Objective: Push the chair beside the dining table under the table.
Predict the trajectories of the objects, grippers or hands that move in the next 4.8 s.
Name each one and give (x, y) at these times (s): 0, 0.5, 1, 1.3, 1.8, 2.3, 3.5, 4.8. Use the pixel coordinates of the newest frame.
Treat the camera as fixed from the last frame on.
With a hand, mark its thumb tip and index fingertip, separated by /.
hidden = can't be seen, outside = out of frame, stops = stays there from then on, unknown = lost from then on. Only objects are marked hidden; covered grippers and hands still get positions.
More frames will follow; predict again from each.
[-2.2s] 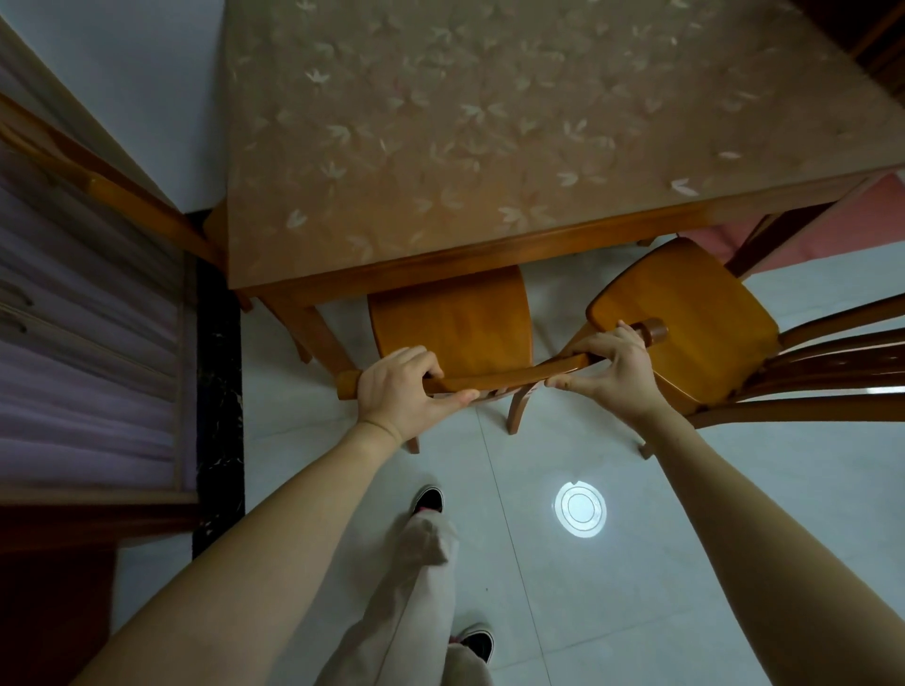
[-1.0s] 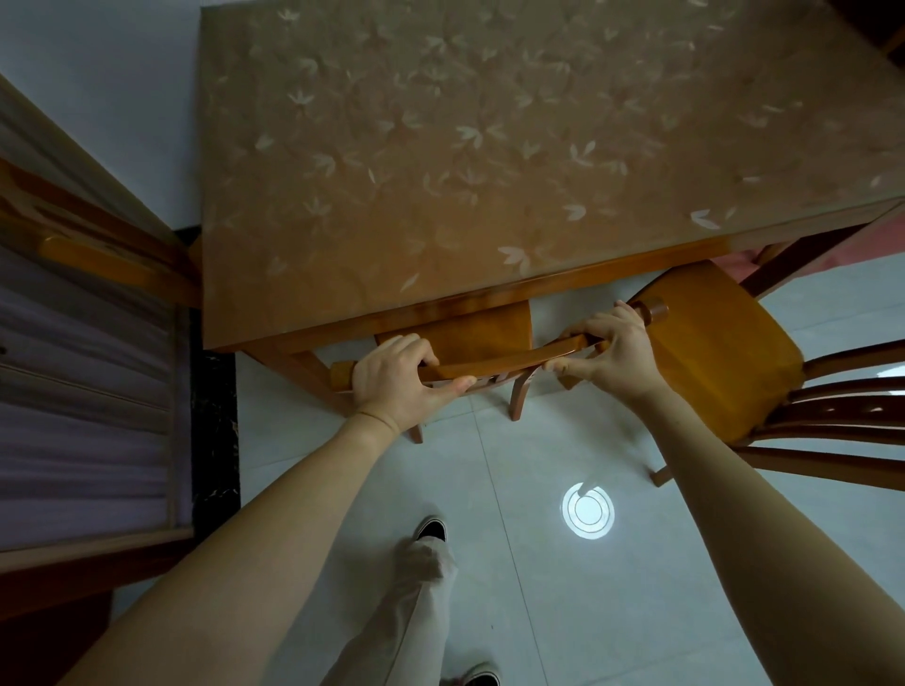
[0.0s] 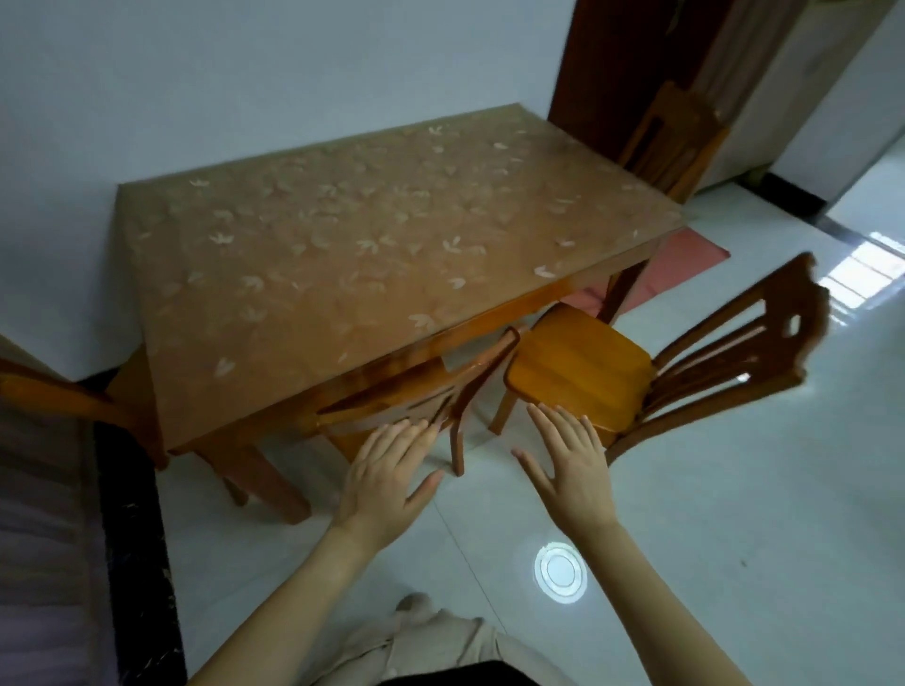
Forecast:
left hand: (439, 466)/(432, 430) (705, 655)/(688, 594) outside outside outside outside (832, 318)/(801, 340) (823, 334)/(797, 348)
right hand: (516, 444)/(529, 406) outside/(821, 646) outside outside outside outside (821, 305)/(796, 306) (837, 313)/(814, 320)

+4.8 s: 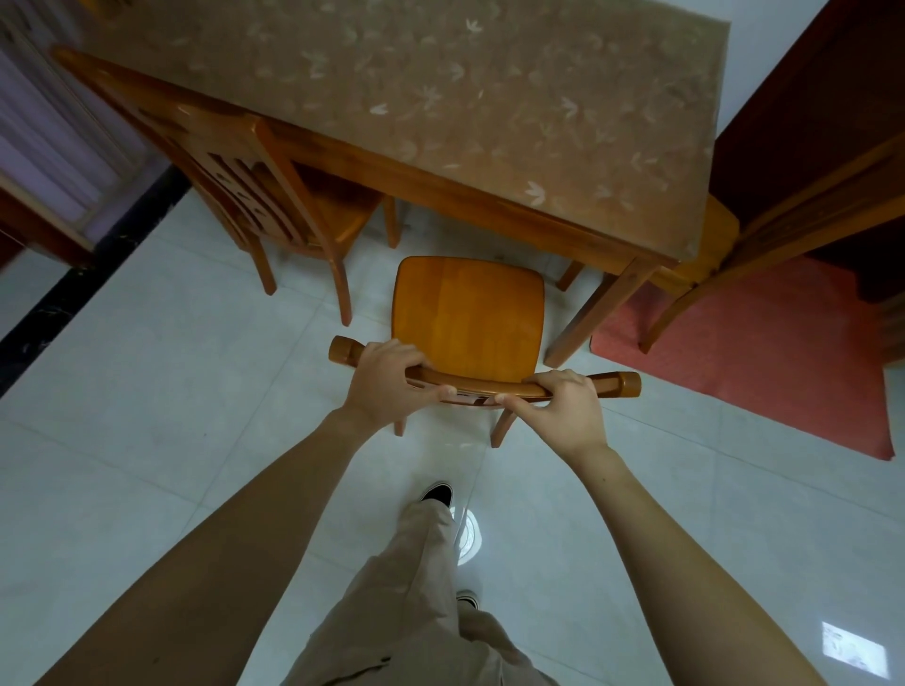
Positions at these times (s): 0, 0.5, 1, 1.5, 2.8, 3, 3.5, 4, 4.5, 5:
wooden slat-back chair: (467, 354) (461, 346) (458, 345) (460, 337) (481, 279) (486, 279) (490, 276) stops
left hand: (453, 384)/(430, 376) (425, 373)/(410, 362) (410, 367)/(392, 354) (411, 341)/(387, 333) (468, 197)/(444, 194) (478, 195)/(454, 191) (467, 194)/(458, 187) (386, 246)/(407, 226) (423, 410)/(455, 385) (779, 629)/(785, 594)
right hand: (502, 388)/(518, 398) (469, 383)/(487, 393) (477, 383)/(491, 386) (471, 364)/(484, 363) (515, 222)/(525, 230) (526, 214)/(535, 226) (526, 217)/(540, 212) (471, 284)/(505, 270) (485, 470)/(521, 462) outside

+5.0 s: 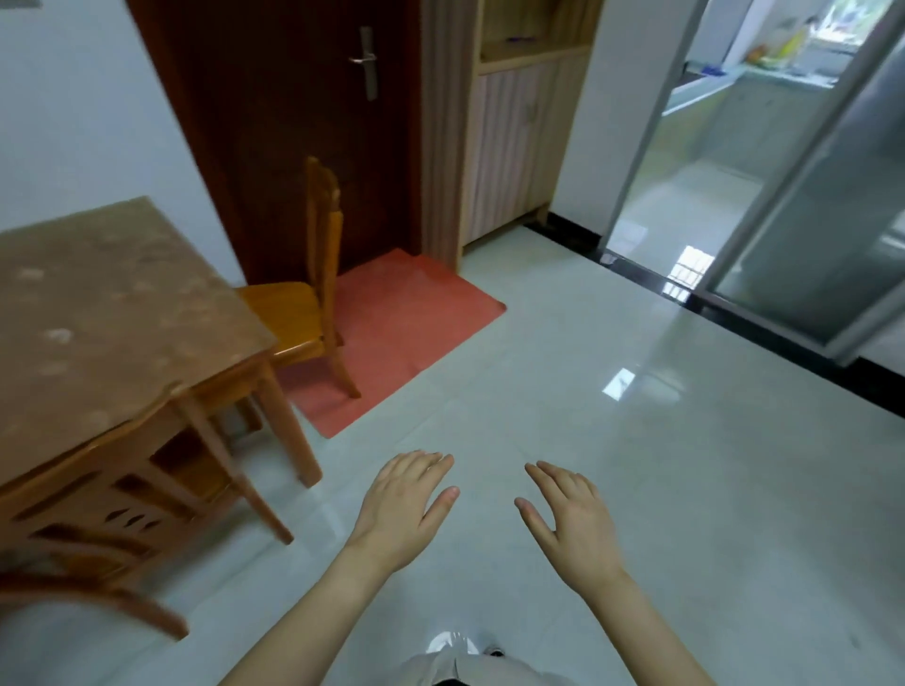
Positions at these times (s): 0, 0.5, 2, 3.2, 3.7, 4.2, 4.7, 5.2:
wooden slat-back chair: (308, 297) (308, 297) (308, 297) (292, 258) (288, 262) (275, 258) (268, 257) (265, 257)
left hand: (454, 485)/(451, 461) (507, 349)/(499, 343) (357, 150)/(347, 159) (329, 173)/(329, 191) (327, 179)/(324, 196) (308, 171)/(305, 190) (300, 171)/(300, 184) (293, 168)/(296, 182)
right hand: (523, 501)/(530, 471) (562, 361)/(565, 350) (374, 152)/(366, 151) (328, 173)/(318, 184) (327, 177)/(320, 183) (305, 168)/(300, 178) (294, 167)/(286, 173) (287, 166)/(281, 171)

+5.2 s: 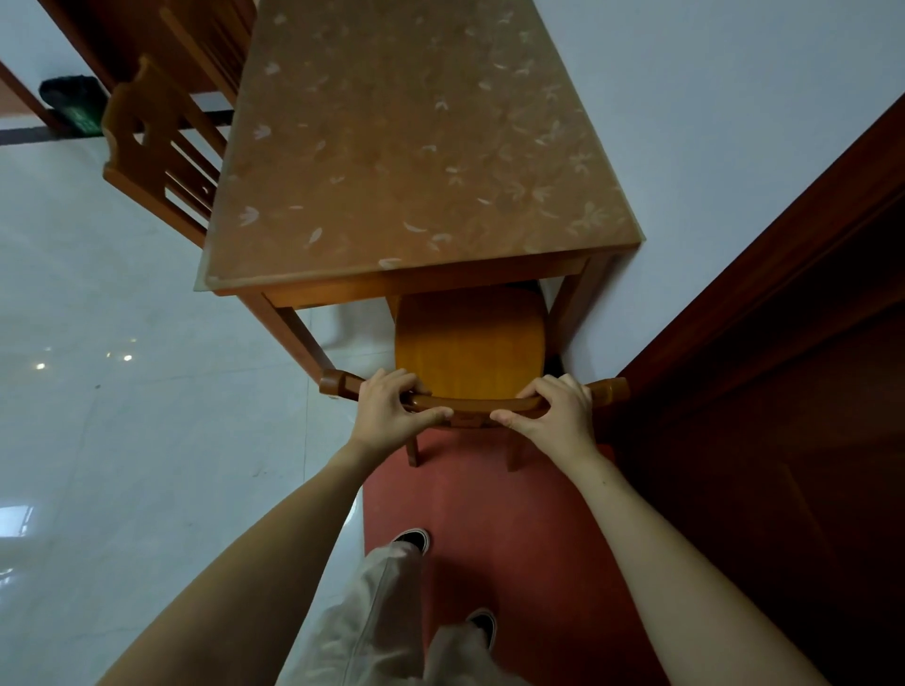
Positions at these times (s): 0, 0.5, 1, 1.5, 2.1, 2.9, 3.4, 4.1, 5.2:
wooden slat-back chair: (471, 375) (479, 347) (491, 321) (504, 312) (522, 310) (515, 305) (510, 310) (503, 314) (503, 314)
left hand: (454, 407)/(425, 403) (471, 368)/(440, 366) (488, 326)/(460, 327) (520, 316)/(490, 317) (541, 298)/(509, 305) (530, 284)/(500, 291) (525, 284)/(496, 290) (522, 304)/(508, 275) (337, 586)/(306, 550)
right hand: (493, 409)/(521, 407) (508, 369)/(534, 368) (523, 327)/(546, 327) (554, 312)/(572, 310) (571, 295)/(586, 292) (563, 278)/(578, 279) (557, 281)/(574, 280) (581, 294)/(579, 266) (397, 491)/(374, 451)

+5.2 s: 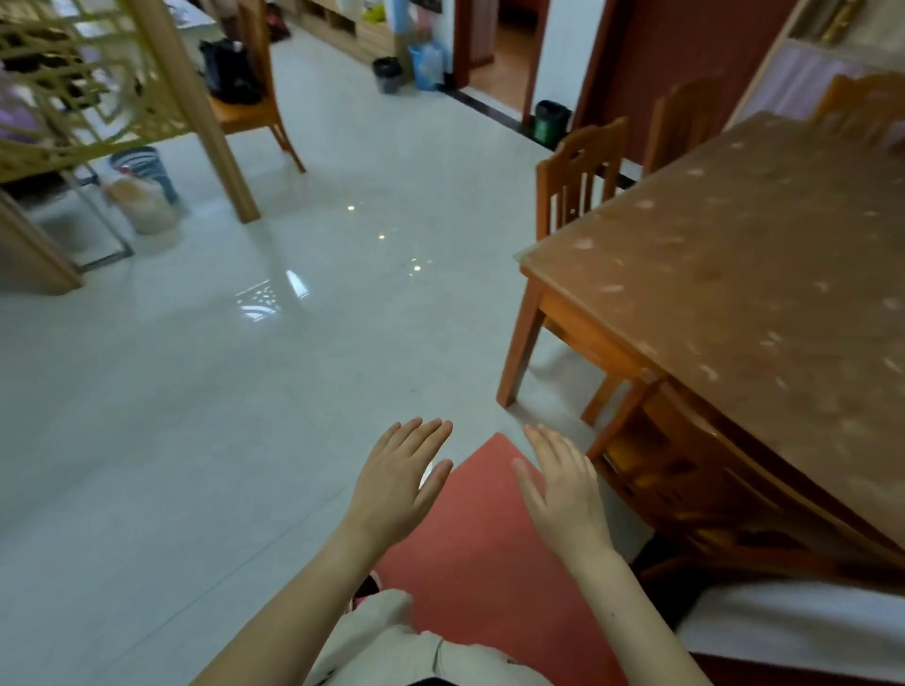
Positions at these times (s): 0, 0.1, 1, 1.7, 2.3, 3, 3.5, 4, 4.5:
left hand: (447, 457)/(448, 425) (392, 443)/(397, 410) (324, 238)/(327, 223) (415, 114)/(419, 113) (506, 61)/(513, 67) (600, 37)/(604, 42) (673, 8)/(680, 15) (750, 18)/(756, 25) (806, 29)/(814, 37)
right hand: (519, 460)/(530, 427) (465, 439)/(475, 408) (370, 229)/(380, 226) (447, 127)/(455, 126) (535, 79)/(545, 80) (619, 53)/(629, 55) (688, 29)/(698, 31) (764, 36)/(776, 37) (810, 44)/(823, 48)

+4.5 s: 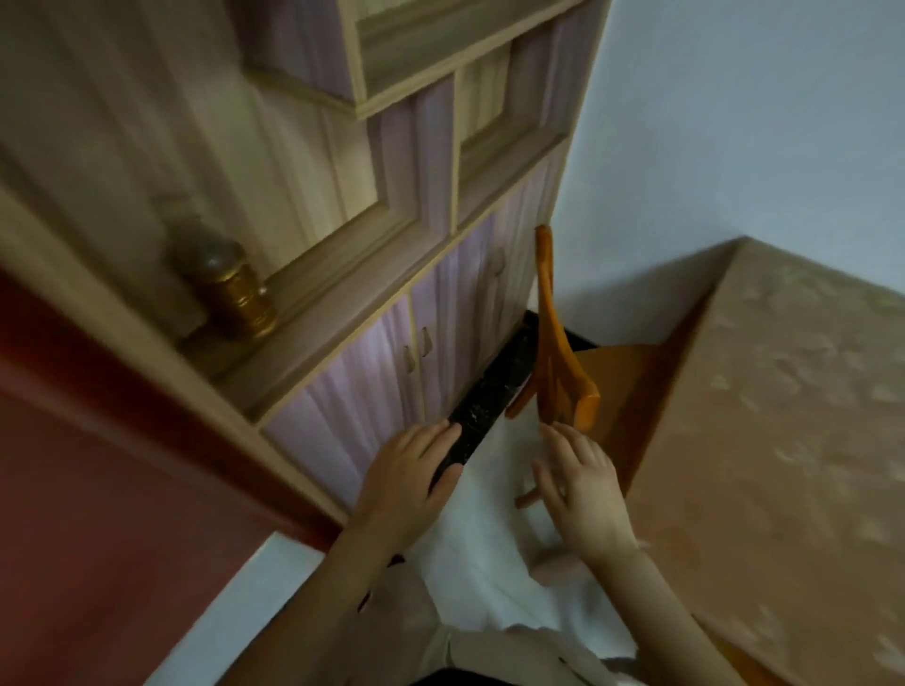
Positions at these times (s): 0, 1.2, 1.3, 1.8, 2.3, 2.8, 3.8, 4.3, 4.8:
wooden slat-back chair: (587, 379) (576, 324) (575, 321) (575, 319) (576, 319) (575, 309) (588, 285) (594, 283) (613, 281)
left hand: (460, 461)/(456, 428) (543, 317)/(552, 301) (544, 312)/(548, 295) (557, 313)/(541, 268) (553, 313)/(540, 268) (542, 294)/(537, 253) (562, 256)/(560, 223) (567, 266)/(567, 229) (592, 257)/(591, 222)
right hand: (540, 463)/(545, 428) (560, 357)/(567, 345) (559, 359)/(567, 346) (560, 360)/(566, 347) (556, 355)/(567, 348) (544, 333)/(556, 324) (540, 291)/(563, 272) (546, 299)/(571, 271) (568, 295)/(593, 270)

